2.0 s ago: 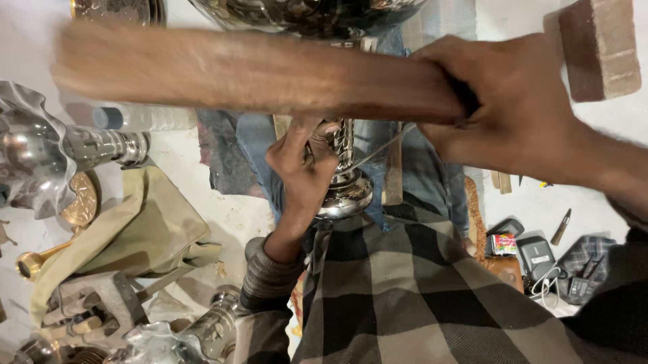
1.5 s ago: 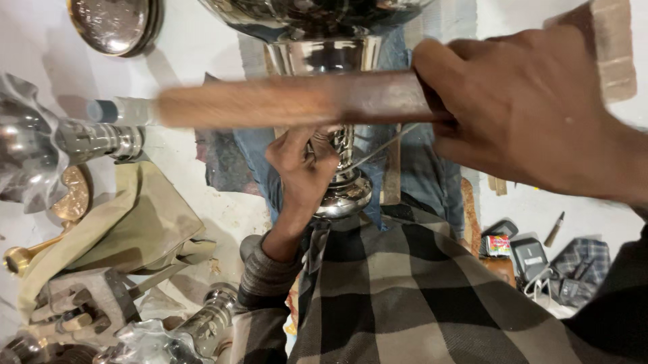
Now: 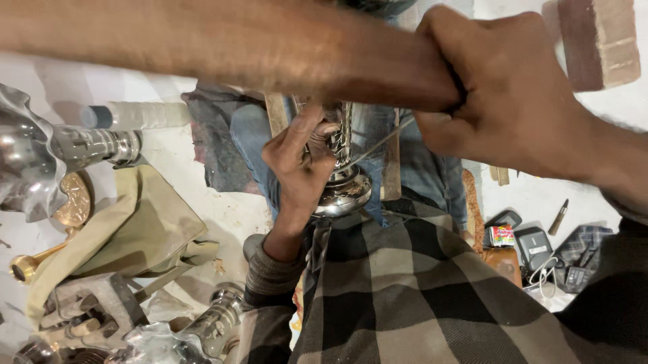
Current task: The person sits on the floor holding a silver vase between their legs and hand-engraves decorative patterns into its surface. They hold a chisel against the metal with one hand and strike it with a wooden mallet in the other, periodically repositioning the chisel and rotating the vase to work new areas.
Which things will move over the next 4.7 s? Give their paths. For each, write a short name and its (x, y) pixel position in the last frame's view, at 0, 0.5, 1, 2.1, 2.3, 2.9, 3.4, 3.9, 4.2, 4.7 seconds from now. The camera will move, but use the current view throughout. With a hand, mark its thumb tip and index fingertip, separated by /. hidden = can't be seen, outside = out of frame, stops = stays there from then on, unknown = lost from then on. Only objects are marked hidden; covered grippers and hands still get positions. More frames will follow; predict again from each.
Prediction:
wooden mallet stick: (233, 45) (252, 76) (293, 93) (288, 65) (304, 85) (412, 37) (248, 42) (249, 52) (295, 97) (288, 94)
right hand: (430, 115)/(442, 67) (430, 124)/(437, 80) (430, 110)/(434, 70) (442, 116)/(444, 80) (439, 119)/(438, 80) (412, 101)/(438, 79) (432, 114)/(437, 72) (423, 121)/(421, 77) (429, 111)/(432, 66) (427, 116)/(427, 72)

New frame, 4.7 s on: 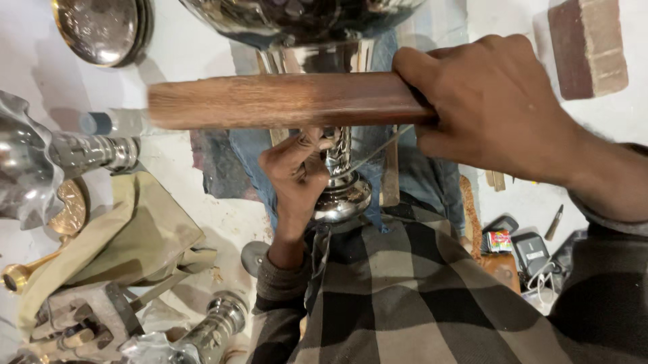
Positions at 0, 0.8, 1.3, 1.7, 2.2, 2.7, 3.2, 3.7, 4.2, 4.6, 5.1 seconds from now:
wooden mallet stick: (290, 101) (273, 38) (358, 46) (380, 90) (358, 73) (350, 53) (355, 97) (364, 41) (337, 86) (336, 93) (340, 85)
small metal chisel: hidden (330, 123) (292, 121) (332, 132) (355, 123) (356, 122) (357, 131) (362, 120) (360, 124) (359, 128) (357, 132)
left hand: (311, 156)/(314, 112) (310, 150)/(319, 113) (312, 137)/(300, 111) (321, 143)/(323, 140) (334, 144)/(345, 112) (337, 141)/(345, 115) (342, 148)/(349, 117) (338, 142)/(347, 115) (335, 144)/(348, 112) (338, 152)/(350, 119) (341, 157)/(352, 119)
right hand: (426, 123)/(425, 80) (422, 119)/(419, 76) (391, 144)/(396, 121) (408, 179)/(422, 158) (451, 139)/(456, 105) (472, 121)/(473, 78) (487, 130)/(483, 94) (471, 119)/(470, 83) (456, 125)/(462, 101) (453, 126)/(457, 103) (461, 131)/(464, 104)

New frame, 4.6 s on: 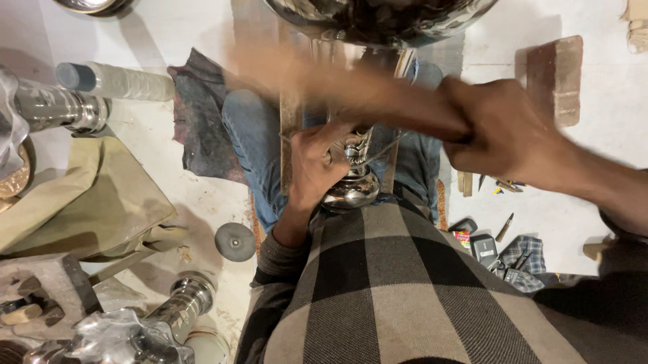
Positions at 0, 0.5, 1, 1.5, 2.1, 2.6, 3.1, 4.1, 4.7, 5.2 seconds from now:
wooden mallet stick: (346, 89) (349, 82) (395, 60) (349, 98) (333, 107) (296, 69) (317, 53) (395, 86) (388, 69) (371, 98)
left hand: (336, 145)/(355, 115) (339, 150)/(356, 115) (334, 149)/(355, 121) (335, 153)/(352, 126) (332, 134)/(344, 120) (332, 144)/(342, 128) (330, 145)/(346, 121) (338, 127)/(354, 116) (345, 121)/(359, 112) (340, 128)/(361, 116)
right hand: (447, 136)/(453, 116) (451, 141)/(458, 118) (446, 141)/(452, 122) (443, 143)/(444, 128) (451, 141)/(446, 110) (437, 142)/(436, 109) (425, 132)/(436, 109) (430, 160)/(442, 151) (484, 150)/(498, 123) (473, 141)/(479, 124)

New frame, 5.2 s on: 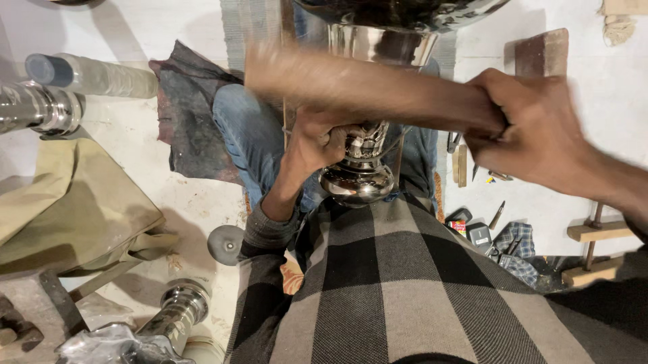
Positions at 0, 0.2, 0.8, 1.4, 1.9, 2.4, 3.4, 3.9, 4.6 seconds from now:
wooden mallet stick: (373, 91) (374, 90) (427, 66) (360, 61) (387, 43) (363, 76) (368, 94) (371, 48) (371, 86)
small metal chisel: (364, 113) (363, 113) (361, 113) (371, 108) (377, 109) hidden hidden (372, 113) (377, 120)
large engraved silver vase: (381, 49) (381, 49) (372, 78) (355, 117) stops
left hand: (341, 122)/(363, 109) (341, 126)/(366, 114) (348, 110)/(361, 109) (355, 115)/(371, 104) (360, 116)/(376, 106) (369, 119)/(375, 117) (375, 113)/(384, 110) (372, 114)/(380, 107) (378, 109)/(382, 104)
right hand: (475, 131)/(482, 114) (467, 137)/(473, 121) (451, 160)/(464, 147) (483, 130)/(488, 94) (485, 131)/(488, 82) (495, 142)/(498, 111) (504, 141)/(511, 113) (476, 131)/(475, 70) (498, 132)/(496, 89)

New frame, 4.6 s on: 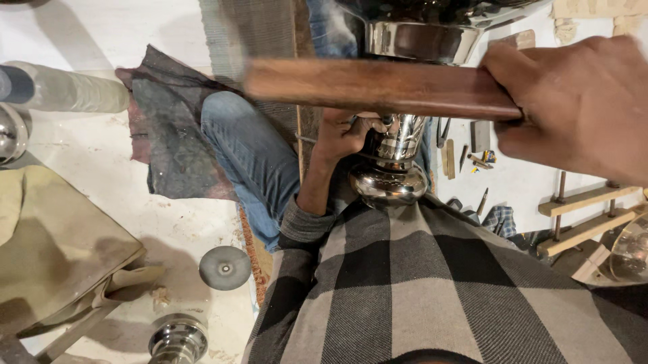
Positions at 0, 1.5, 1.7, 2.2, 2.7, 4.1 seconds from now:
wooden mallet stick: (380, 87) (427, 115) (422, 103) (517, 81) (421, 95) (439, 111)
small metal chisel: (386, 120) (394, 125) (386, 116) (382, 114) (387, 116) (382, 93)
large engraved silver vase: (417, 49) (374, 84) (378, 60) stops
left hand: (384, 110)/(391, 104) (350, 131)/(385, 112) (347, 133)/(380, 109) (342, 136)/(375, 108) (348, 139)/(382, 105) (346, 109)/(376, 83)
right hand: (510, 124)/(506, 84) (415, 156)/(424, 155) (426, 147)/(444, 152) (465, 117)/(487, 131) (467, 133)/(476, 116) (413, 147)/(415, 146)

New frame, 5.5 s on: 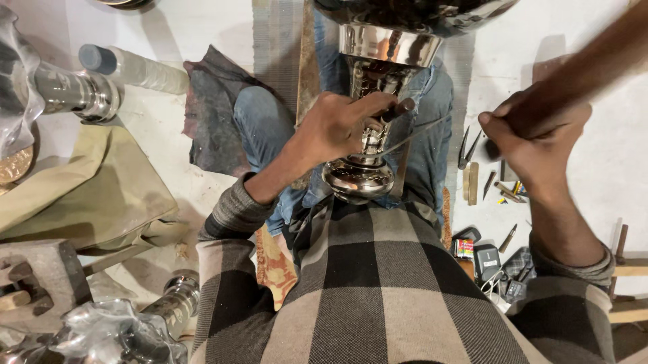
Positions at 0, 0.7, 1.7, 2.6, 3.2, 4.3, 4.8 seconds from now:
wooden mallet stick: (577, 76) (467, 111) (503, 137) (466, 132) (533, 138) (474, 98) (485, 114)
small metal chisel: (395, 111) (396, 115) (403, 120) (402, 122) (400, 120) (398, 112) (403, 115)
left hand: (358, 123)/(387, 98) (362, 116)/(394, 103) (356, 126)/(398, 106) (362, 119)/(401, 111) (358, 122)/(403, 108) (360, 109)/(393, 103) (366, 116)/(402, 104)
right hand: (489, 117)/(505, 131) (494, 142)/(510, 149) (478, 156)/(486, 153) (481, 165)/(495, 165) (483, 145)/(494, 161) (501, 130)/(512, 131) (486, 148)/(502, 142)

